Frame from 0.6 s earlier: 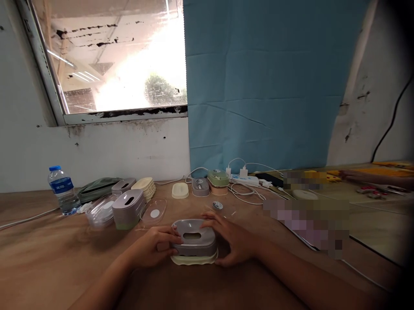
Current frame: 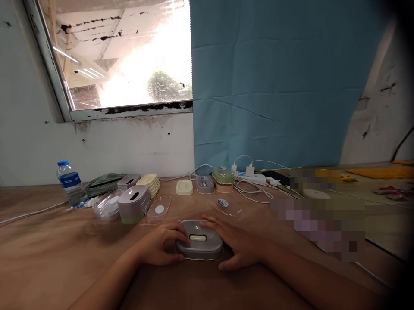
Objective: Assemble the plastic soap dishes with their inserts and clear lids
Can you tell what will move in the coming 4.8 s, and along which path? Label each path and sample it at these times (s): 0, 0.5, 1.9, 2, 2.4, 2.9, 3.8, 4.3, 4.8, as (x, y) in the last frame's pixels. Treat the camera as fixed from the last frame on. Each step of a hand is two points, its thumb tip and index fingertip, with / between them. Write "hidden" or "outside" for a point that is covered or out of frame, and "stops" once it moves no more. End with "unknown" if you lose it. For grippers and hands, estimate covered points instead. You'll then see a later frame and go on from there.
cream soap dish base: (199, 257) (199, 258) (200, 263) (200, 262) (201, 243) (199, 225) hidden hidden hidden
grey slotted soap dish insert: (199, 240) (196, 242) (198, 247) (198, 247) (200, 231) (197, 216) (200, 179) (205, 180) (205, 180)
clear lid with sticker: (224, 204) (223, 205) (198, 234) (198, 234) (201, 219) (199, 207) (202, 172) (205, 172) (205, 172)
left hand: (182, 263)/(191, 245) (185, 267)/(185, 219) (180, 267)/(181, 215) (181, 267)/(182, 215) (179, 237)/(176, 210) (171, 221)/(169, 208) (167, 219)/(166, 207) (163, 216)/(164, 209) (158, 214)/(162, 212)
right hand: (226, 274)/(202, 225) (225, 217)/(225, 198) (219, 265)/(202, 224) (222, 269)/(202, 224) (218, 252)/(204, 217) (208, 230)/(203, 202) (203, 178)/(205, 172) (192, 183)/(192, 176) (181, 196)/(181, 192)

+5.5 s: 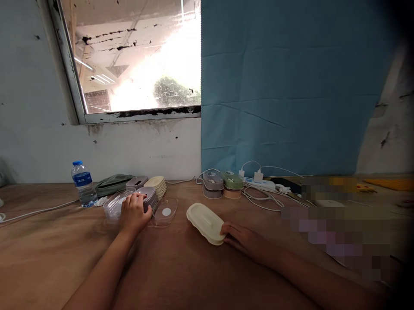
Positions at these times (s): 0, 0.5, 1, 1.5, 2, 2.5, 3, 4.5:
cream soap dish base: (206, 224) (202, 239) (207, 240) (208, 240) (211, 245) (211, 251) stops
grey slotted soap dish insert: (145, 197) (144, 197) (144, 199) (143, 192) (202, 221) (207, 234) (208, 237) (208, 237)
clear lid with sticker: (166, 212) (166, 212) (166, 212) (166, 212) (166, 212) (166, 212) (166, 212) (195, 206)
left hand: (148, 205)/(148, 198) (146, 207)/(146, 202) (146, 207)/(147, 201) (147, 205)/(148, 198) (189, 240)/(192, 227) (191, 250)/(196, 236) (181, 237)/(193, 226) (180, 214)/(177, 213)
right hand: (226, 239)/(221, 238) (228, 244)/(218, 244) (231, 237)/(222, 238) (233, 237)/(224, 239) (235, 240)/(222, 217) (235, 257)/(219, 232) (235, 256)/(221, 238) (230, 240)/(222, 225)

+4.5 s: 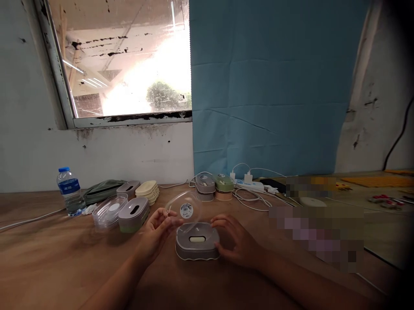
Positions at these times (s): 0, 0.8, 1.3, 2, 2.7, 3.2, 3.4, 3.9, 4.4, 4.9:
cream soap dish base: (197, 257) (197, 260) (198, 259) (198, 260) (197, 258) (178, 256) (176, 234) hidden hidden hidden
grey slotted soap dish insert: (197, 241) (197, 243) (198, 244) (198, 245) (198, 243) (179, 240) (177, 221) (185, 195) stops
clear lid with sticker: (185, 210) (201, 218) (198, 232) (198, 232) (198, 231) (180, 228) (177, 212) (186, 188) stops
left hand: (170, 219)/(167, 219) (184, 237)/(183, 222) (181, 230)/(178, 223) (182, 229)/(179, 226) (178, 245)/(178, 221) (161, 220)/(160, 215) (155, 216)/(153, 212) (152, 216)/(151, 213) (140, 211)/(140, 209) (142, 215)/(137, 214)
right hand: (220, 243)/(212, 229) (212, 255)/(210, 212) (212, 258)/(201, 229) (216, 264)/(203, 228) (225, 261)/(204, 228) (196, 254)/(182, 243) (187, 235)/(176, 224) (181, 206)/(181, 196) (189, 222)/(182, 216) (231, 235)/(237, 241)

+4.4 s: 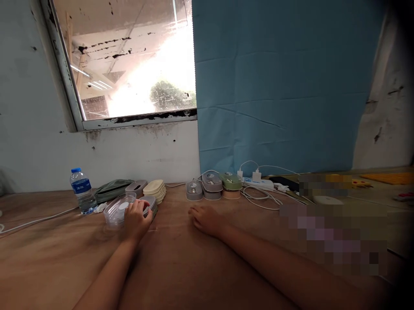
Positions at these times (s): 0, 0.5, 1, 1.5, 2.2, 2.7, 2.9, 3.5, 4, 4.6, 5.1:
cream soap dish base: (153, 186) (153, 186) (153, 186) (156, 186) (169, 185) (211, 245) (211, 245) (210, 245) (212, 259) stops
grey slotted soap dish insert: (148, 204) (148, 204) (148, 204) (148, 204) (148, 204) (148, 204) (150, 206) (156, 195) (211, 241) stops
left hand: (149, 209)/(149, 207) (151, 213)/(146, 212) (150, 212)/(147, 214) (157, 197)/(154, 193) (172, 194)/(171, 191) (189, 244)/(194, 233) (158, 212)/(156, 205) (160, 209)/(160, 205) (197, 256)/(202, 248) (195, 259)/(202, 251) (195, 259)/(201, 251)
right hand: (196, 220)/(189, 214) (240, 233)/(246, 239) (238, 232)/(245, 238) (237, 236)/(243, 242) (237, 228)/(242, 234) (237, 257)/(225, 245) (237, 261)/(226, 251) (237, 258)/(224, 246) (237, 262)/(222, 240) (238, 267)/(224, 246) (237, 266)/(225, 247)

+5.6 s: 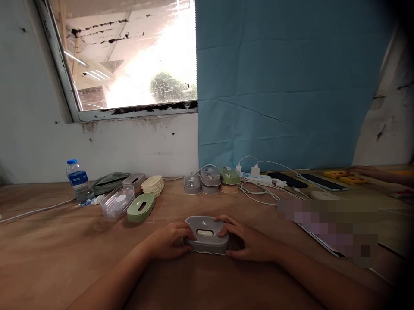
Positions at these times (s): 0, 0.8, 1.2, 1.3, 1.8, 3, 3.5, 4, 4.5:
clear lid with sticker: (118, 201) (118, 201) (118, 201) (118, 201) (118, 201) (118, 201) (121, 197) (121, 196) (165, 189)
cream soap dish base: (152, 182) (157, 180) (155, 180) (155, 180) (171, 184) (157, 180) (152, 182) stops
left hand: (190, 251)/(197, 243) (155, 187)/(158, 180) (152, 186)/(154, 181) (152, 186)/(154, 181) (165, 199)/(165, 196) (155, 186)/(156, 181) (129, 198)/(128, 191) (120, 195)/(121, 186) (151, 187)/(142, 185)
right hand: (232, 257)/(220, 239) (233, 258)/(221, 239) (234, 258)/(221, 239) (233, 258)/(221, 239) (233, 258)/(221, 239) (234, 257)/(221, 239) (233, 256)/(221, 238) (232, 255)/(221, 239) (232, 256)/(217, 225)

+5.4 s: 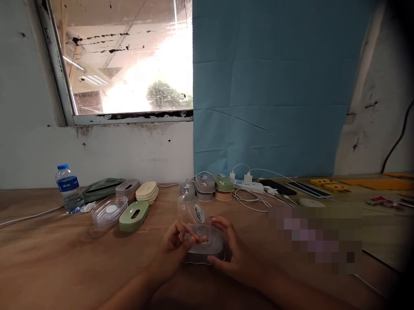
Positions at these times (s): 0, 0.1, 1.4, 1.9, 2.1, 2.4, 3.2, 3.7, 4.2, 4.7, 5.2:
grey slotted soap dish insert: (204, 245) (208, 245) (201, 246) (201, 246) (200, 246) (201, 246) (201, 244) (201, 250) (176, 214) (185, 186) (185, 188)
clear lid with sticker: (194, 215) (203, 221) (200, 234) (200, 234) (200, 234) (200, 234) (200, 231) (200, 237) (176, 204) (184, 179) (184, 181)
left hand: (194, 238)/(183, 243) (201, 249)/(189, 252) (188, 231)/(178, 228) unknown
right hand: (212, 259)/(213, 221) (211, 262)/(215, 220) (219, 259)/(207, 229) (215, 261)/(204, 227) (217, 265)/(205, 227) (224, 270)/(206, 228) (215, 273)/(208, 232) (221, 277)/(202, 244) (182, 233)/(176, 211) (179, 188)/(179, 179) (175, 194)/(175, 180)

